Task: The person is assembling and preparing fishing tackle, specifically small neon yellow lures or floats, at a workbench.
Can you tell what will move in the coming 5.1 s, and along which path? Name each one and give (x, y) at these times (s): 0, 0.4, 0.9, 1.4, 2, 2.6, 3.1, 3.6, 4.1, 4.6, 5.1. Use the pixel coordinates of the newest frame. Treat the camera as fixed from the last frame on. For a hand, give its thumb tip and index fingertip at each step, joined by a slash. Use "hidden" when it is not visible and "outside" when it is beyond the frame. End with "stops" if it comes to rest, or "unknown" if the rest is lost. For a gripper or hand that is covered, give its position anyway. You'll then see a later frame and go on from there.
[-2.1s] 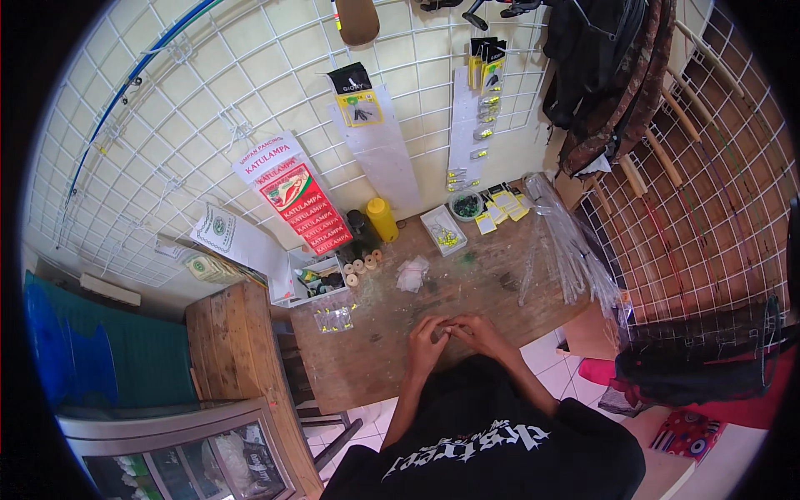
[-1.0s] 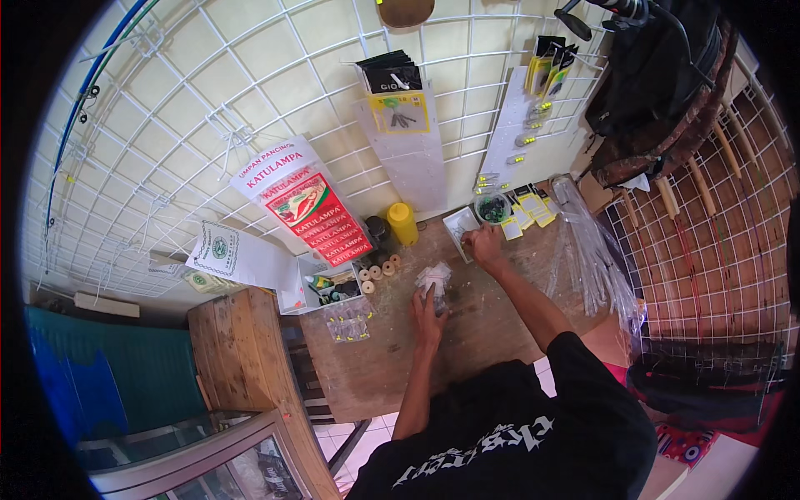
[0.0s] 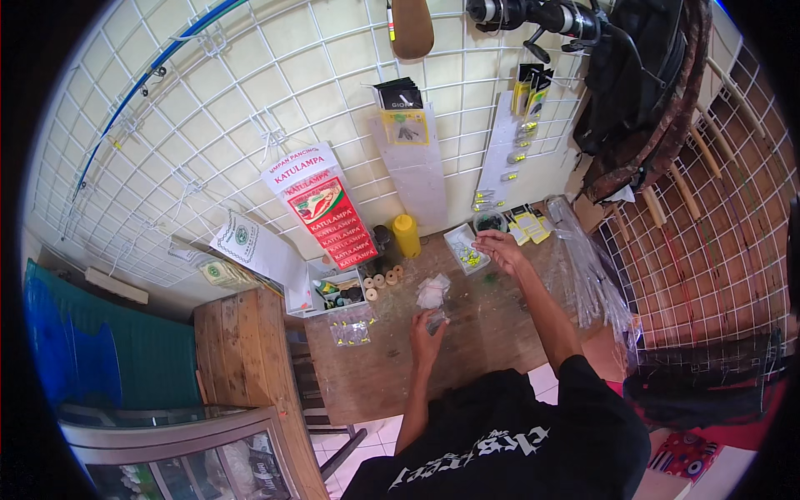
small neon yellow tackle piece: (476, 247) (476, 277) (479, 308) (473, 328) (427, 321) (412, 317) (430, 311) (434, 306) (442, 305) (452, 304) (456, 306)
small neon yellow tackle piece: hidden hidden hidden hidden hidden hidden (466, 248) (459, 283) (463, 298) (462, 307) (461, 306)
left hand: (446, 322)/(435, 311) (464, 304)/(455, 285) (475, 315)/(473, 306) (472, 329)/(469, 324) (429, 324)/(424, 322) (418, 317)/(419, 317) (433, 317)/(429, 310) (437, 311)/(432, 303) (437, 309)/(443, 304) (449, 309)/(451, 304) (456, 312)/(457, 306)
right hand: (482, 240)/(480, 236) (479, 276)/(481, 259) (481, 308)/(482, 287) (482, 288)/(484, 279) (467, 248)/(470, 244) (471, 249)/(475, 248) (466, 247)/(466, 243) (465, 284)/(461, 280) (467, 303)/(462, 296) (466, 309)/(465, 303) (468, 312)/(469, 304)

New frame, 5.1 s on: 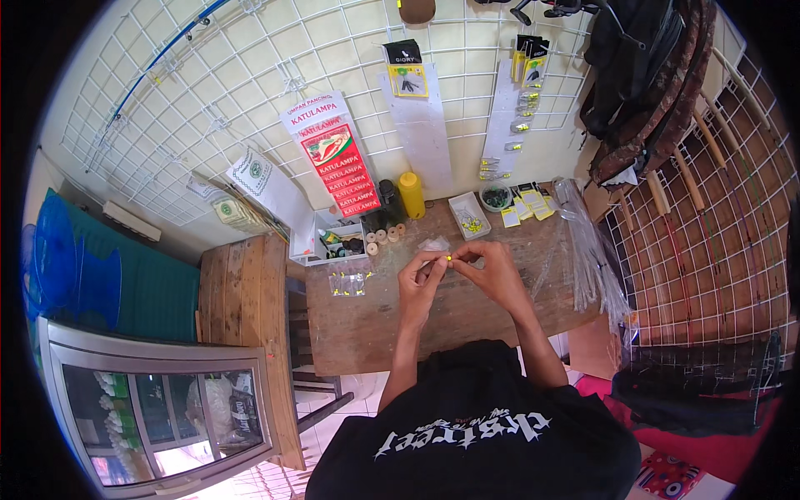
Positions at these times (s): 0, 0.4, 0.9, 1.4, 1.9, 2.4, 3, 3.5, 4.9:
small neon yellow tackle piece: (444, 257) (449, 266) (449, 271) (439, 267) (448, 277) (441, 258) (400, 286) (391, 281) (441, 250)
small neon yellow tackle piece: (449, 257) (453, 266) (450, 271) (440, 268) (448, 277) (441, 258) (400, 286) (391, 281) hidden
left hand: (443, 263)/(446, 257) (448, 268)/(449, 266) (443, 270)/(453, 264) (431, 267)/(439, 257) (414, 267)/(415, 252) (441, 266)/(440, 255) (391, 284)/(389, 282) (378, 280)/(378, 279) (434, 255)/(428, 253)
right hand: (454, 263)/(457, 256) (455, 271)/(459, 265) (455, 280)/(453, 268) (454, 278)/(452, 276) (456, 263)/(455, 257) (452, 261)/(450, 253) (497, 230)/(496, 227) (470, 228)/(474, 225) (447, 249)/(449, 242)

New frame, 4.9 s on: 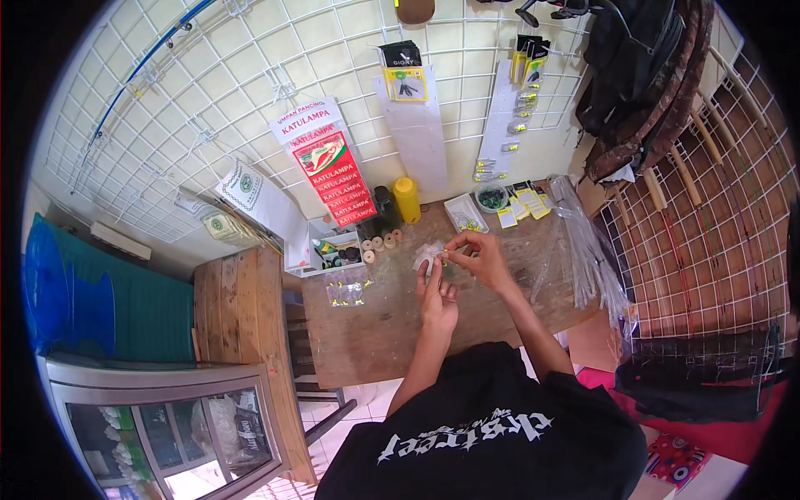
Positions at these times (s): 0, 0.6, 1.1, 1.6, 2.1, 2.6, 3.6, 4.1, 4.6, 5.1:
small neon yellow tackle piece: (441, 256) (442, 259) (465, 272) (463, 285) (447, 287) (445, 267) (453, 264) (443, 244) (444, 248) (443, 252)
small neon yellow tackle piece: (446, 254) (446, 261) (466, 271) (463, 285) hidden hidden hidden hidden hidden hidden
left hand: (434, 262)/(428, 260) (438, 262)/(428, 260) (459, 267)/(429, 265) (461, 278)/(435, 268) (446, 283)/(440, 258) (443, 276)/(433, 250) (450, 261)/(435, 238) (443, 249)/(440, 228) (440, 240)/(440, 237) (434, 239)/(437, 239)
right hand: (448, 255)/(449, 248) (453, 265)/(454, 257) (468, 263)/(465, 263) (474, 280)/(466, 276) (457, 288)/(455, 271) (459, 265)/(459, 260) (452, 239)/(453, 231) (451, 241)/(451, 233) (453, 233)/(455, 221) (457, 255)/(451, 245)

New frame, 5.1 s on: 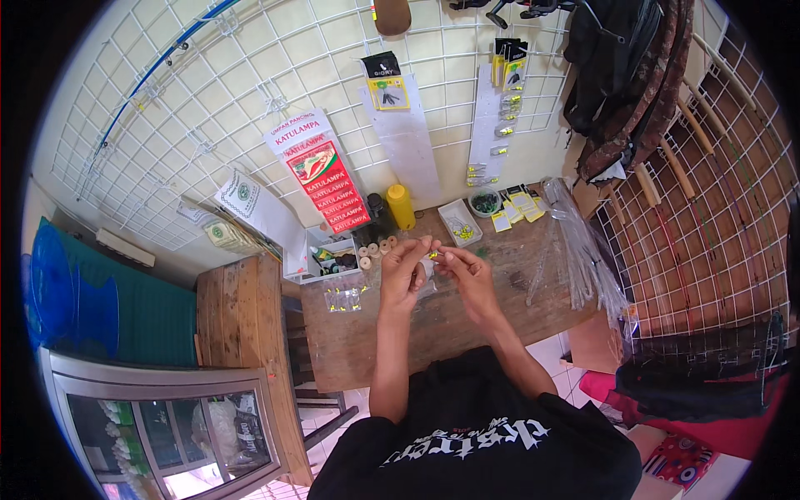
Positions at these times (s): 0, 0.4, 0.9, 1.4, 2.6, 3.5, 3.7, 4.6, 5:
small neon yellow tackle piece: (432, 255) (437, 253) (440, 254) (443, 255) (441, 270) (436, 271) (438, 267) (417, 235) (418, 234)
left hand: (423, 243)/(427, 242) (433, 243)/(435, 244) (438, 244)/(439, 242) (437, 249)/(439, 244) (420, 242)/(421, 237) (431, 273)/(436, 268) (430, 266)/(433, 263) (409, 228)/(408, 225) (412, 229)/(409, 225)
right hand: (447, 258)/(441, 248) (465, 255)/(441, 247) (463, 255)/(443, 246) (460, 253)/(449, 243) (440, 265)/(436, 265) (445, 272)/(444, 268) (442, 269)/(441, 268) (424, 246)/(434, 233) (421, 241)/(430, 232)

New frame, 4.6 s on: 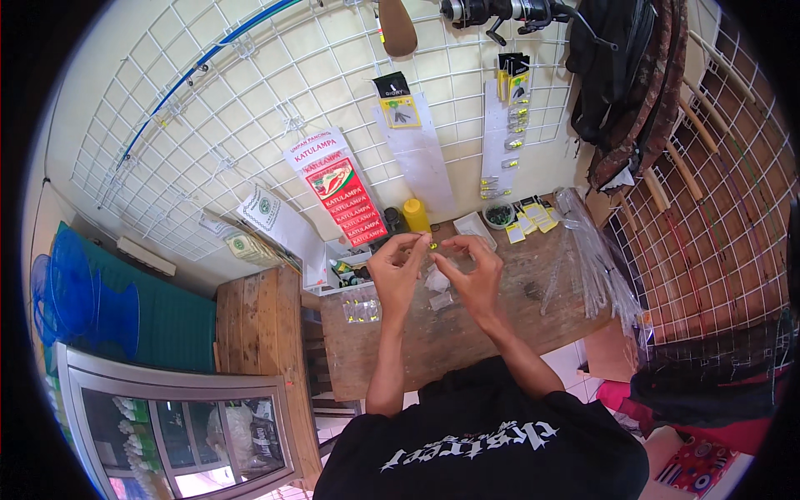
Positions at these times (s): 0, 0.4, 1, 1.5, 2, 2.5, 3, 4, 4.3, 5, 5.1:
small neon yellow tackle piece: (432, 246) (433, 245) (432, 246) (434, 249) (430, 256) (445, 258) (442, 257) (459, 253) stops
left hand: (425, 239)/(424, 237) (427, 241)/(424, 237) (424, 238)/(422, 236) (429, 243)/(428, 240) (424, 250)/(424, 248) (431, 264)/(428, 244) (436, 263)/(433, 255) (449, 261)/(440, 241) (453, 261)/(447, 249) (445, 261)/(438, 259) (442, 261)/(436, 258)
right hand: (439, 257)/(449, 245) (436, 252)/(445, 243) (441, 248)/(448, 237) (437, 244)/(431, 240) (437, 260)/(436, 253) (451, 258)/(451, 250) (451, 260)/(452, 252) (474, 250)/(473, 243) (470, 256)/(469, 249) (473, 250)/(474, 243) (473, 249)/(474, 243)

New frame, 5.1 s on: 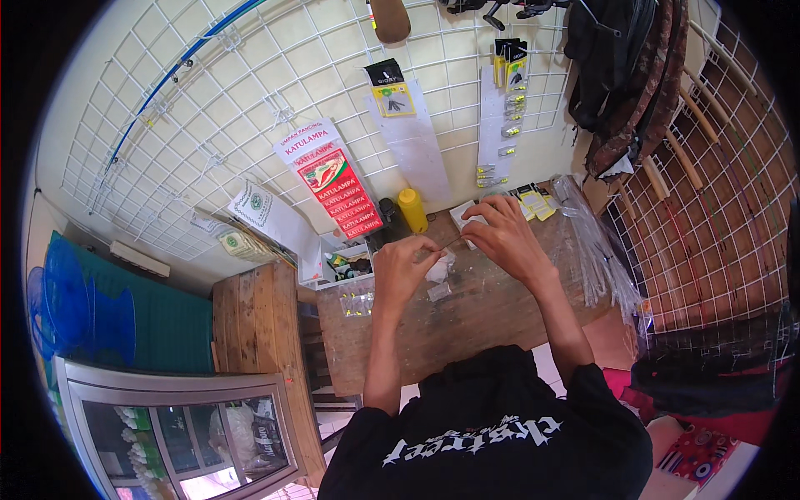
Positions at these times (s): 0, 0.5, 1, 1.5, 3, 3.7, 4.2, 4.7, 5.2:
small neon yellow tackle piece: (454, 242) (451, 241) (448, 241) (440, 257) (431, 251) (434, 252) (439, 251) (447, 251) (446, 254)
left hand: (439, 252)/(433, 249) (431, 250)/(427, 245) (425, 246)/(420, 243) (430, 241)/(430, 238) (421, 234)/(418, 232) (420, 237)/(417, 237) (411, 248)/(414, 254) (428, 252)/(421, 239) (440, 260)/(435, 253)
right hand: (470, 240)/(472, 234) (471, 240)/(471, 235) (469, 245)/(467, 238) (444, 268)/(449, 262) (442, 262)/(439, 252) (441, 259)/(445, 250) (451, 255)/(455, 249) stops

